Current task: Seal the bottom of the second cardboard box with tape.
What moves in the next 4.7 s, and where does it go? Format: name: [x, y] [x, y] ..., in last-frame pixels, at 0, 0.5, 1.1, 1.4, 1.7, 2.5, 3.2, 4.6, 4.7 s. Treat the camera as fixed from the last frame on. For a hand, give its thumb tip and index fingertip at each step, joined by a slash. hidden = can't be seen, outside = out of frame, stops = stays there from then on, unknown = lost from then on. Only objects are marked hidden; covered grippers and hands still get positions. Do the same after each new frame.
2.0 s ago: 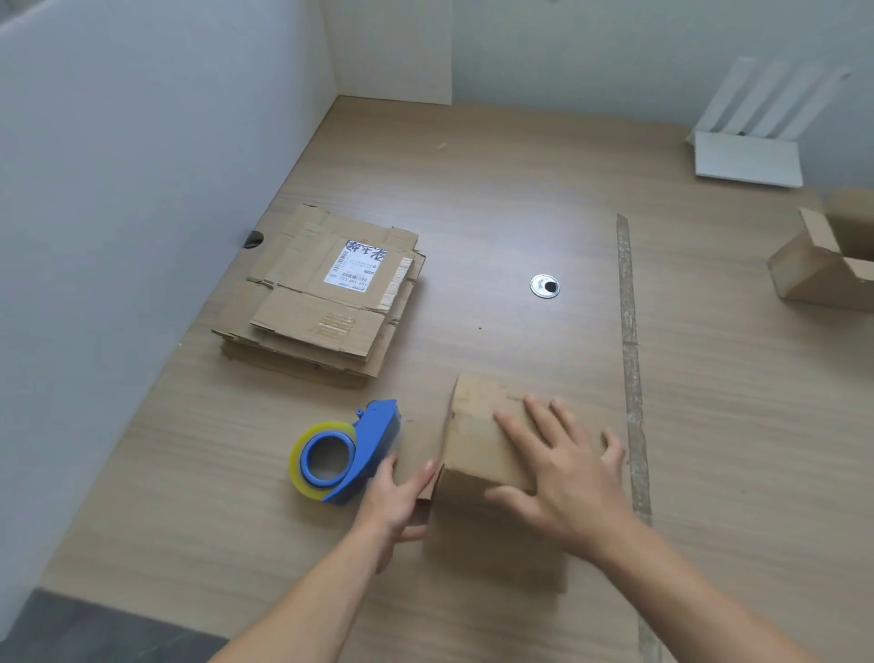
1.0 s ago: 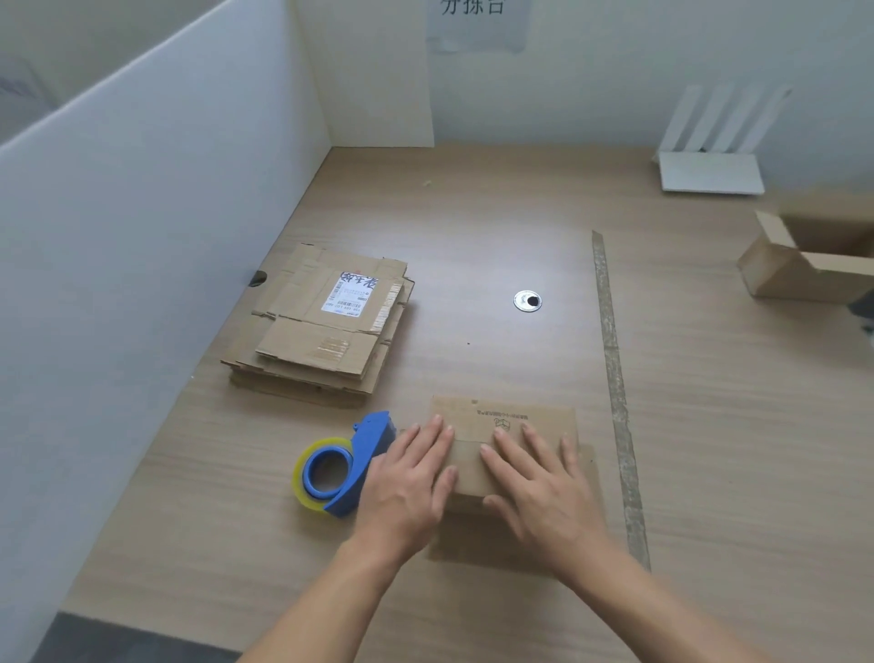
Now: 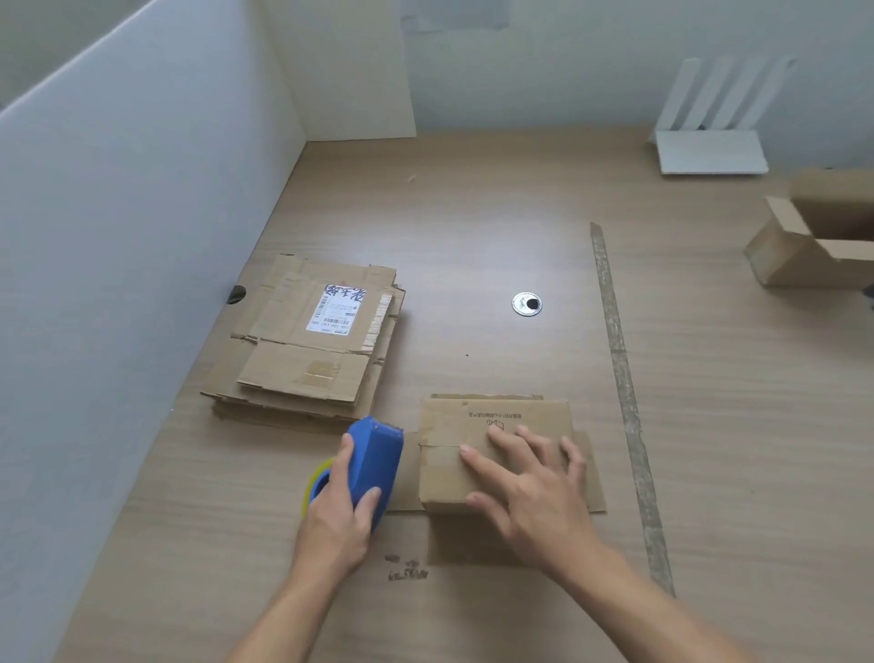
small cardboard box: [494, 462] [498, 472] [512, 484] [517, 483] [520, 481] [525, 487] stops
blue tape dispenser with yellow roll: [358, 473] [340, 445] [439, 442] [453, 439] [459, 435] [461, 435] [476, 436] stops
left hand: [372, 485]/[341, 432] [366, 475]/[353, 411] [436, 478]/[466, 423] [445, 473]/[477, 421] [445, 488]/[484, 425] [444, 486]/[484, 429] [477, 479]/[496, 423] [480, 481]/[509, 427] [479, 483]/[510, 428]
right hand: [469, 494]/[467, 454] [492, 509]/[473, 460] [541, 452]/[535, 397] [533, 463]/[522, 409] [539, 443]/[522, 414] [537, 449]/[526, 416] [558, 426]/[564, 434] [610, 445]/[623, 452] [605, 451]/[617, 451]

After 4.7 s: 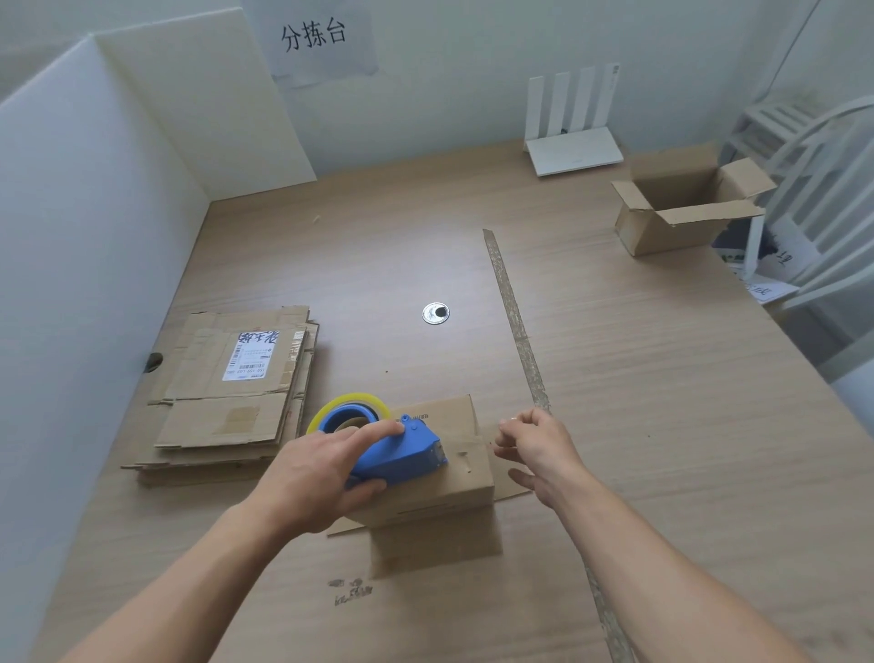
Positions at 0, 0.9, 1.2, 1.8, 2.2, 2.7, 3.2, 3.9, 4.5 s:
small cardboard box: [430, 478] [430, 477] [426, 477] [414, 472] [402, 473] [370, 481] [361, 474] stops
blue tape dispenser with yellow roll: [378, 442] [379, 440] [377, 444] [291, 477] [280, 479] [256, 436] [227, 483] [251, 496] [194, 533]
left hand: [384, 483]/[397, 425] [386, 477]/[397, 422] [382, 478]/[398, 420] [290, 493]/[319, 440] [284, 490]/[313, 436] [256, 437]/[291, 392] [229, 484]/[270, 442] [252, 494]/[286, 456] [203, 531]/[239, 479]
right hand: [501, 428]/[510, 425] [473, 412]/[484, 433] [465, 423]/[483, 436] [462, 427]/[479, 431] [406, 483]/[418, 440] [396, 483]/[435, 407] [374, 490]/[386, 431] [377, 483]/[386, 426] [327, 514]/[324, 443]

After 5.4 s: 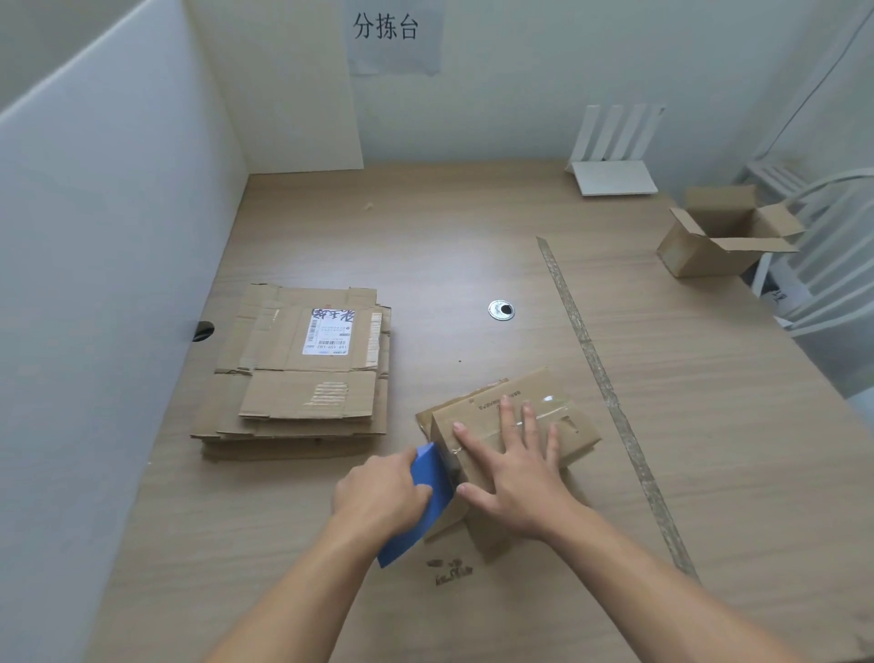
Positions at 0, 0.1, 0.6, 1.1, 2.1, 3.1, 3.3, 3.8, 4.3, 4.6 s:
small cardboard box: [503, 444] [503, 445] [507, 435] [514, 429] [542, 408] [570, 405] stops
blue tape dispenser with yellow roll: [410, 503] [396, 503] [364, 473] [368, 472] [430, 444] [521, 452] [528, 456] [543, 490] [553, 482] [537, 480]
left hand: [420, 484]/[416, 469] [409, 486]/[406, 450] [366, 457]/[348, 412] [368, 456]/[349, 410] [447, 476]/[448, 412] [506, 493]/[572, 459] [513, 499]/[580, 462] [540, 523]/[558, 446] [576, 473]/[552, 419] [555, 457]/[548, 418]
right hand: [458, 480]/[456, 417] [463, 477]/[459, 416] [449, 457]/[465, 428] [472, 471]/[481, 422] [556, 454]/[521, 416] [599, 451]/[565, 436] [593, 442]/[577, 438] [640, 432]/[650, 442] [650, 442]/[662, 449] [638, 438]/[646, 443]

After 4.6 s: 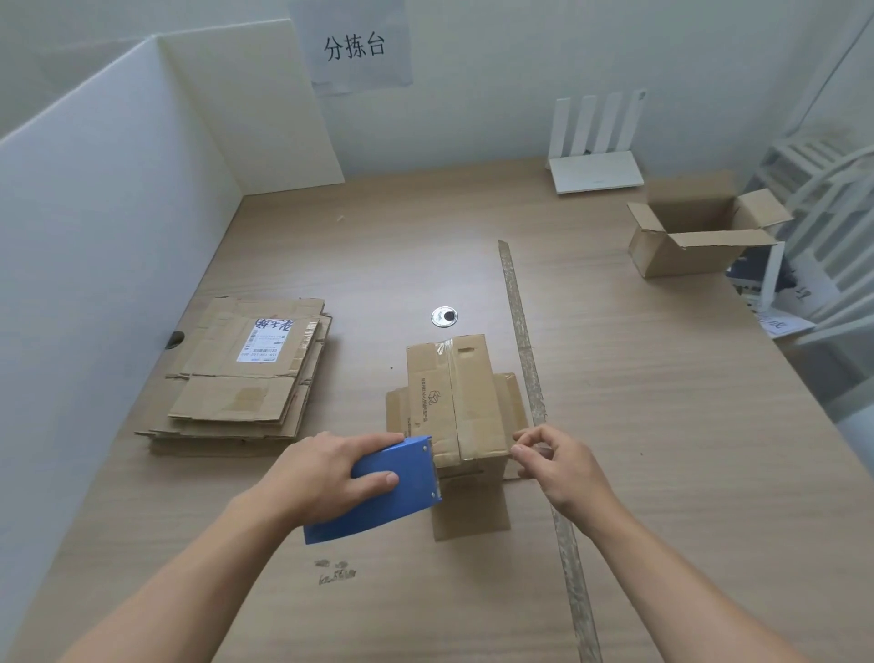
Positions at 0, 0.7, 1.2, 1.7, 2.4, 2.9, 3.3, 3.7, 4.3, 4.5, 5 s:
blue tape dispenser with yellow roll: [374, 489] [376, 482] [375, 482] [378, 481] [377, 481] [319, 486] [321, 470] [361, 459] [340, 489] [329, 499] [328, 496]
left hand: [394, 467]/[404, 428] [397, 464]/[408, 432] [396, 463]/[410, 433] [397, 463]/[410, 430] [399, 466]/[411, 426] [343, 480]/[361, 441] [349, 456]/[355, 411] [381, 445]/[383, 402] [371, 485]/[357, 438] [353, 512]/[335, 454] [372, 487]/[359, 455]
right hand: [512, 452]/[518, 458] [511, 451]/[510, 434] [496, 460]/[492, 438] [503, 464]/[491, 428] [467, 457]/[460, 440] [466, 454]/[459, 438] [466, 455]/[457, 439] [467, 458]/[459, 441] [469, 454]/[457, 434] [472, 451]/[461, 421] [519, 456]/[509, 425]

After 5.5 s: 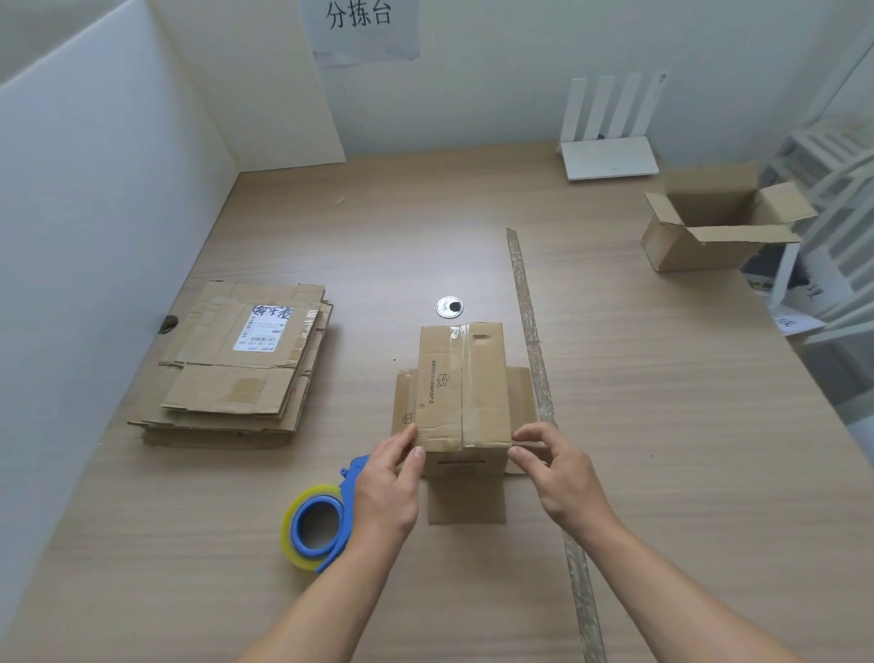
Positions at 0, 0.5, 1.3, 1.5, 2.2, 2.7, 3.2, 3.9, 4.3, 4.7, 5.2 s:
small cardboard box: [463, 402] [462, 403] [465, 389] [467, 385] [466, 381] [463, 413] [462, 418] [455, 413] [479, 441] [492, 441] [491, 443]
left hand: [417, 447]/[413, 424] [410, 435]/[412, 428] [433, 407]/[421, 377] [438, 369]/[418, 349] [436, 401]/[423, 366] [430, 442]/[424, 436] [410, 457]/[420, 436] [423, 455]/[406, 426] [421, 457]/[413, 423] [414, 418]/[415, 385] [438, 429]/[418, 390]
right hand: [510, 452]/[513, 443] [511, 449]/[508, 429] [506, 403]/[518, 362] [497, 380]/[512, 341] [508, 385]/[517, 351] [490, 439]/[508, 426] [494, 454]/[510, 426] [475, 463]/[500, 426] [517, 386]/[552, 353] [538, 392]/[544, 381] [540, 398]/[558, 369]

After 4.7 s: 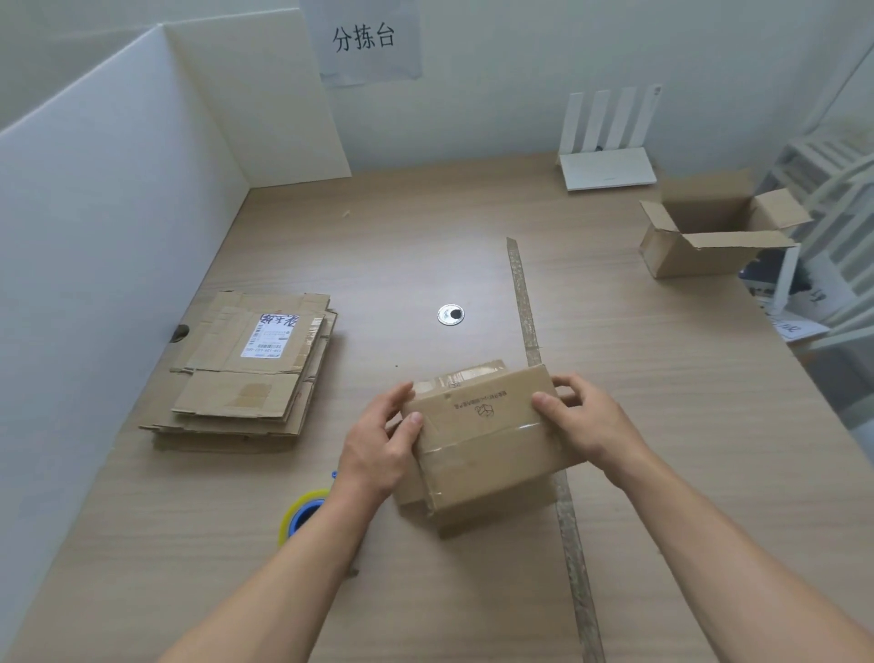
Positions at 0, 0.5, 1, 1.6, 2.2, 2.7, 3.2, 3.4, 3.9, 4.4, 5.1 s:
small cardboard box: [488, 442] [488, 444] [489, 432] [466, 420] [457, 411] stops
blue tape dispenser with yellow roll: [314, 521] [314, 521] [314, 521] [314, 521] [332, 513] [317, 512] [322, 431] [338, 434] [339, 418] [366, 444] [384, 493]
left hand: [412, 419]/[412, 387] [435, 429]/[416, 393] [438, 425]/[419, 380] [454, 444]/[428, 401] [352, 508]/[334, 470] [359, 519]/[337, 459] [354, 472]/[352, 402] [376, 467]/[369, 406] [368, 461]/[368, 393] [371, 484]/[395, 417] [367, 501]/[403, 428]
right hand: [531, 393]/[539, 383] [535, 399]/[554, 372] [543, 409]/[558, 399] [490, 454]/[499, 412] [481, 451]/[480, 410] [500, 432]/[481, 408] [460, 403]/[444, 377] [437, 410]/[418, 391] [432, 406]/[413, 385] [438, 413]/[432, 413] [523, 448]/[521, 459]

